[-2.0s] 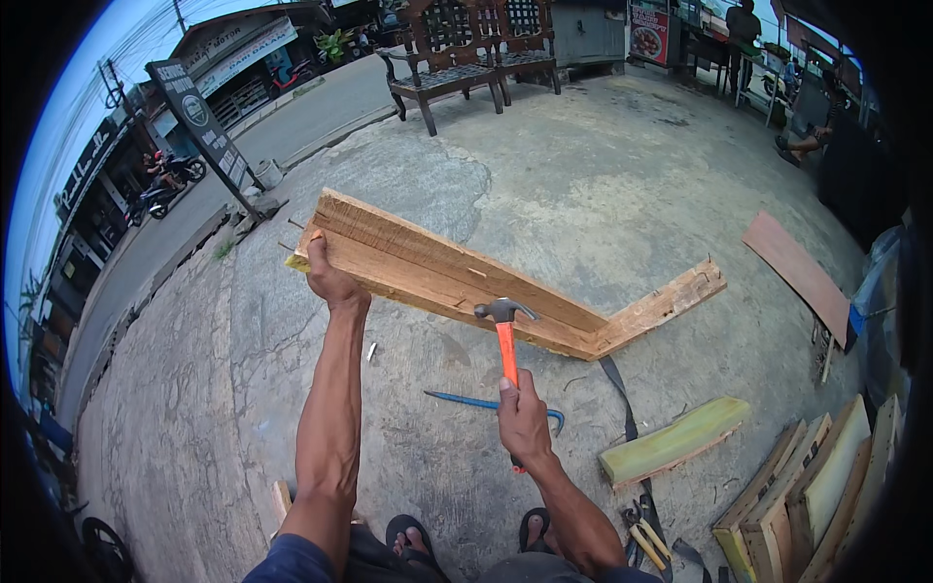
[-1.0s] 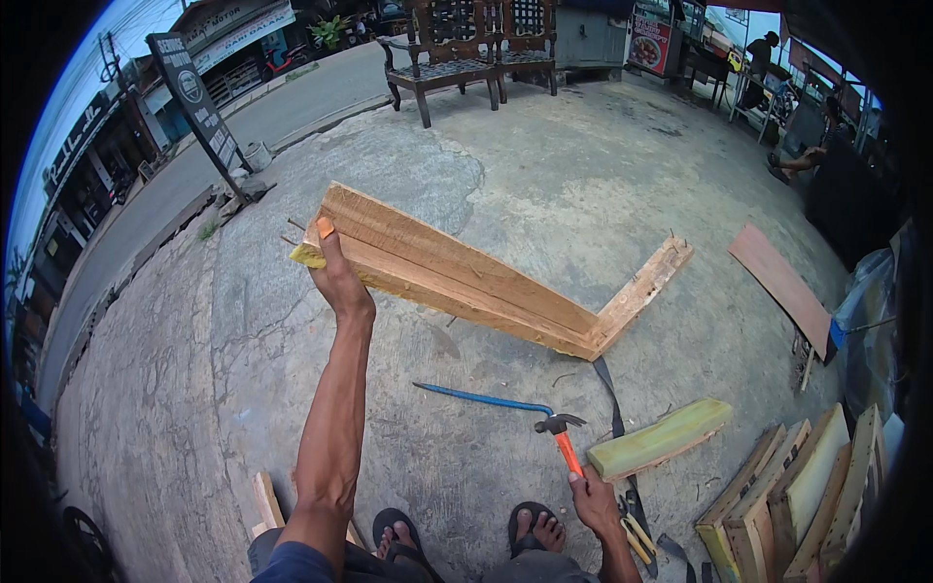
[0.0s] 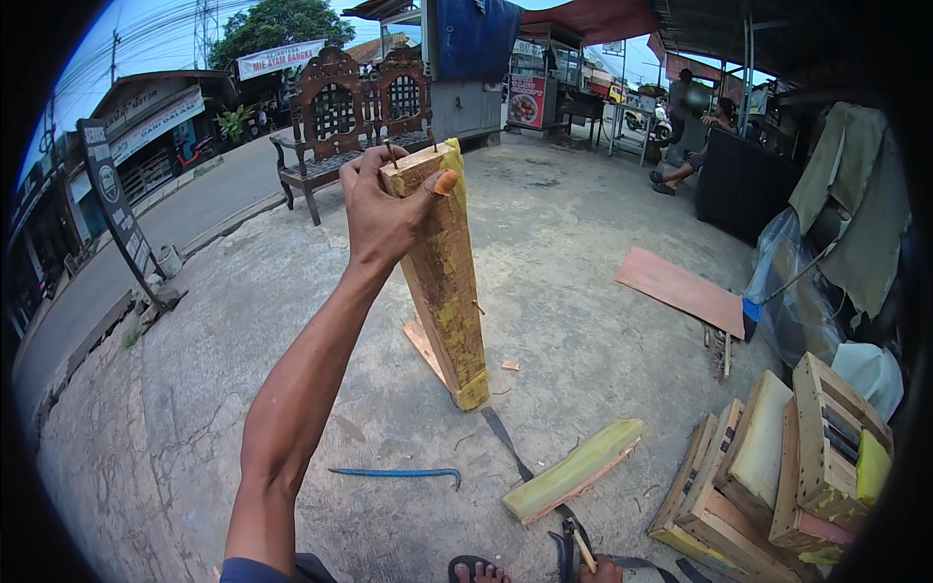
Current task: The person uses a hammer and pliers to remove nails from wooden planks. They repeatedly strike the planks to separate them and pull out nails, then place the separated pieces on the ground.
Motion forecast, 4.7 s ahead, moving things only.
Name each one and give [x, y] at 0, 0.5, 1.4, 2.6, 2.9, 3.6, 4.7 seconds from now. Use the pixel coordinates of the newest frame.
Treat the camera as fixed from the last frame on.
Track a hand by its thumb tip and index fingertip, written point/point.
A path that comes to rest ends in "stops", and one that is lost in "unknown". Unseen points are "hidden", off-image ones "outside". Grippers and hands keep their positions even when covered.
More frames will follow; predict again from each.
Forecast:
long wooden plank with yellow foam residue: [445, 284] [477, 310] [414, 288] [393, 310] [397, 312] [375, 439] [403, 452]
short wooden plank with nails: [423, 347] [427, 362] hidden hidden hidden [247, 432] [292, 431]
pincer pliers with pale yellow handles: [580, 542] [520, 418] [469, 378] [612, 530] [596, 528] [420, 461] [497, 445]
left hand: [450, 179]/[403, 160] [523, 212]/[485, 175] [410, 204]/[391, 169] [374, 281]/[318, 233] [415, 351]/[338, 204] [378, 483]/[364, 374] [300, 445]/[312, 469]
right hand: [582, 568]/[596, 551] [523, 449]/[523, 429] [468, 409]/[475, 388] [607, 534]/[612, 525] [592, 540]/[596, 527] [586, 472]/[516, 440] [683, 390]/[683, 352]

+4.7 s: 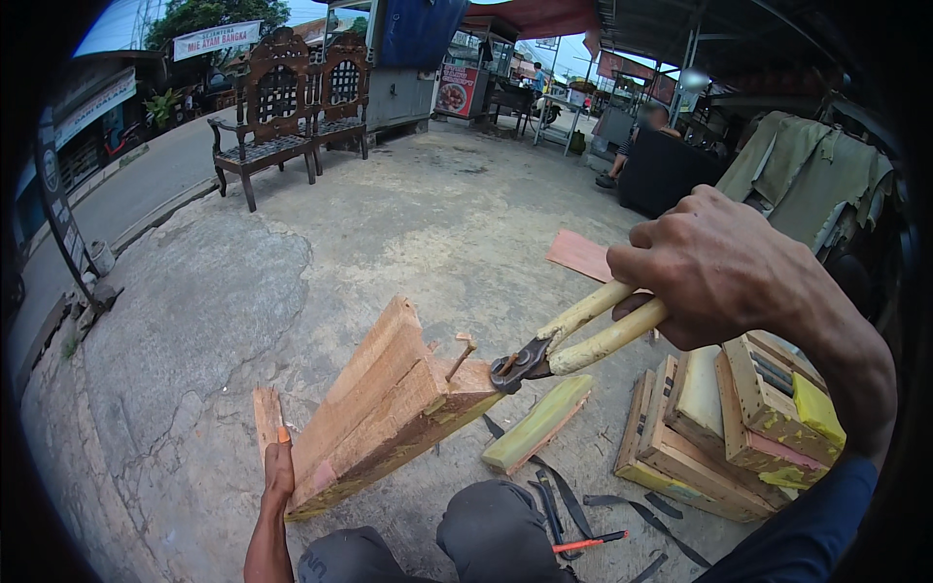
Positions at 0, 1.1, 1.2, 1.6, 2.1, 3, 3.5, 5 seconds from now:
long wooden plank with yellow foam residue: [382, 423] [393, 523] [391, 527] [383, 519] [387, 524] [372, 528] [300, 523] [364, 549]
short wooden plank with nails: [268, 418] hidden hidden hidden hidden hidden hidden [217, 544]
pincer pliers with pale yellow handles: [576, 338] [570, 438] [566, 447] [548, 485] [570, 447] [595, 441] [668, 381] [565, 418]
left hand: [281, 432]/[293, 457] [288, 526]/[281, 555] [287, 532]/[280, 560] [278, 534]/[277, 559] [274, 546]/[272, 563] [242, 534]/[233, 533] [221, 537]/[212, 525] [201, 538]/[192, 559]
right hand: [660, 304]/[659, 281] [605, 432]/[601, 419] [599, 444]/[598, 427] [565, 503]/[575, 494] [586, 445]/[582, 426] [620, 414]/[630, 407] [680, 399]/[685, 391] [601, 413]/[597, 406]

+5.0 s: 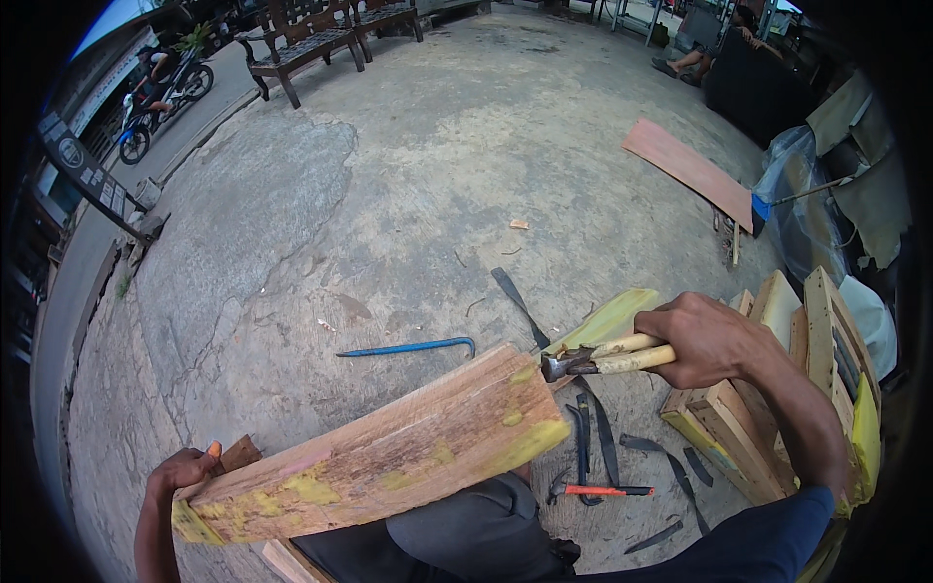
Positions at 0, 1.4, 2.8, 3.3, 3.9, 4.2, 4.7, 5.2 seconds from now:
long wooden plank with yellow foam residue: [382, 459] hidden hidden hidden hidden hidden [412, 397] [266, 157]
short wooden plank with nails: [238, 455] hidden hidden hidden hidden hidden [250, 472] [288, 450]
pincer pliers with pale yellow handles: [609, 356] [597, 419] [615, 374] [631, 374] [609, 366] [593, 375] [667, 396] [639, 411]
right hand: [656, 361]/[652, 348] [595, 449]/[607, 439] [623, 400]/[625, 361] [658, 380]/[671, 362] [635, 365]/[626, 331] [605, 404]/[607, 367] [658, 387]/[676, 373] [437, 374]/[435, 333]

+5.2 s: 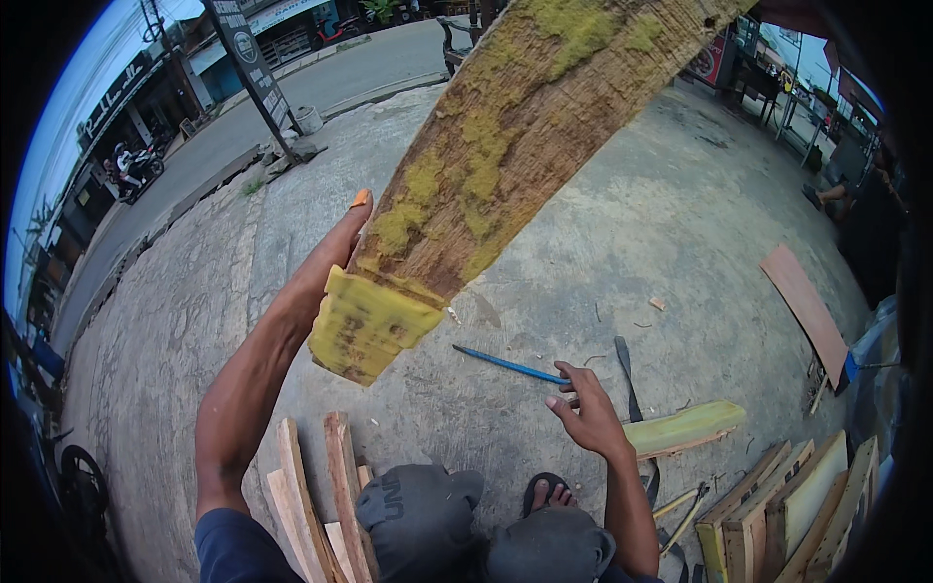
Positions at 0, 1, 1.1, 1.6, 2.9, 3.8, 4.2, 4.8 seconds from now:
long wooden plank with yellow foam residue: [503, 146] [384, 263] [401, 247] [410, 225] [387, 148] [462, 133] [473, 154] [458, 194]
short wooden plank with nails: [372, 408] [553, 389] [585, 362] [525, 305] [563, 311] [584, 323] [600, 316] [541, 351]
orange-handled claw hammer: [612, 565] [612, 565] [612, 565] [612, 565] [541, 318] [531, 369] [540, 388] [526, 370]
left hand: [368, 208]/[398, 246] [334, 237]/[412, 216] [334, 238]/[416, 198] [373, 262]/[408, 177] [263, 184]/[420, 101] [327, 146]/[489, 108] [337, 126]/[500, 86] [382, 138]/[495, 123]
right hand: [549, 402]/[560, 365] [595, 384]/[594, 357] [640, 388]/[661, 364] [626, 528]/[643, 529] [557, 352]/[556, 357] [545, 405]/[546, 412] [547, 410]/[559, 415] [547, 413]/[551, 419]

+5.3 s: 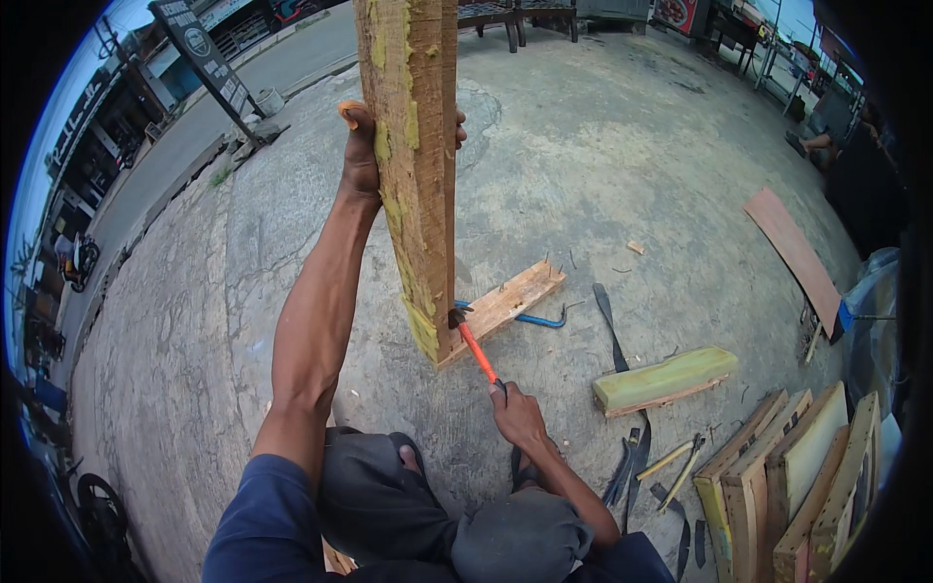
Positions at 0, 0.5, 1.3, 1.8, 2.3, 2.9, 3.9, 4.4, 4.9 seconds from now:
long wooden plank with yellow foam residue: [415, 168] [376, 158] [396, 191] [392, 195] [395, 180] [401, 195] [277, 366] [339, 410] [348, 390]
short wooden plank with nails: [503, 306] [496, 313] [499, 322] [508, 315] [502, 307] [504, 310] [481, 336] stops
orange-handled claw hammer: [477, 351] [494, 314] [783, 369] [786, 396] [818, 329] [606, 350] [587, 446] [590, 436] [590, 436]
left hand: [334, 125]/[438, 100] [299, 145]/[402, 117] [314, 114]/[423, 101] [306, 106]/[423, 85] [304, 110]/[422, 95] [301, 113]/[413, 96] [162, 394]/[177, 353] [249, 450]/[243, 462] [346, 407]/[334, 376]
right hand: [491, 401]/[504, 407] [510, 363]/[511, 370] [660, 351]/[618, 352] [643, 375]/[606, 370] [688, 340]/[642, 326] [561, 407]/[553, 395] [589, 479]/[585, 495] [623, 472]/[643, 459] [615, 498]/[639, 487]

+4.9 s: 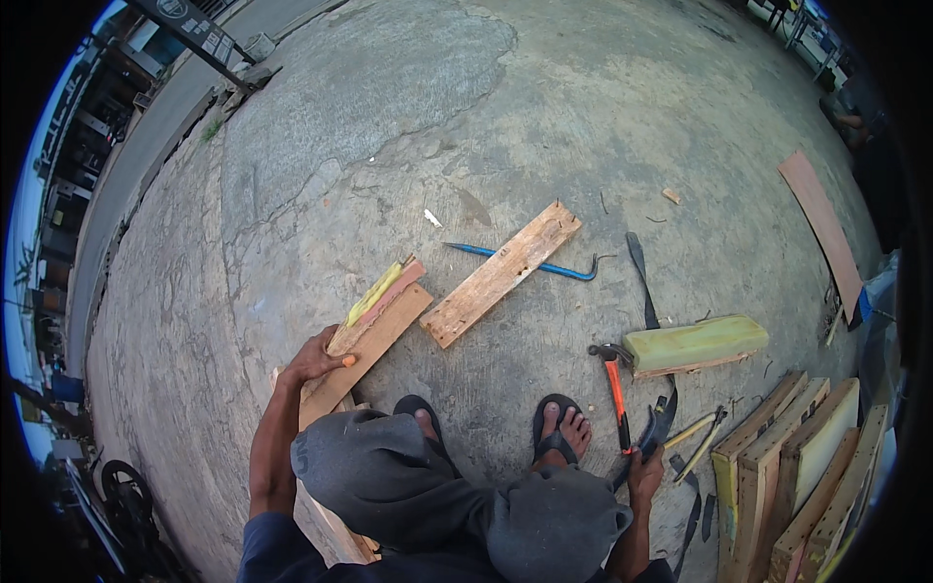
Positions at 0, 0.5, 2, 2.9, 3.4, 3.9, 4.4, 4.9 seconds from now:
long wooden plank with yellow foam residue: [357, 343] [343, 322] [451, 305] [453, 356] [455, 366] [457, 362] [437, 361] [417, 291]
pincer pliers with pale yellow handles: [697, 437] [697, 437] [697, 437] [715, 397] [624, 361] [613, 339] [615, 335] [725, 267]
small pink scrap: [410, 271] [370, 252] [690, 269] [690, 269] [690, 269] [690, 269] [690, 269] hidden
left hand: [356, 362]/[341, 327] [336, 369]/[310, 308] [428, 359]/[409, 294] [421, 399]/[411, 322] [425, 408]/[415, 332] [427, 407]/[416, 332] [372, 340]/[366, 352] [292, 251]/[262, 296]
right hand: [635, 452]/[659, 442] [641, 449]/[659, 440] [665, 453]/[690, 463] [689, 412]/[695, 393] [652, 398]/[648, 367] [665, 348]/[629, 318] [672, 351]/[673, 327] [755, 309]/[772, 290]

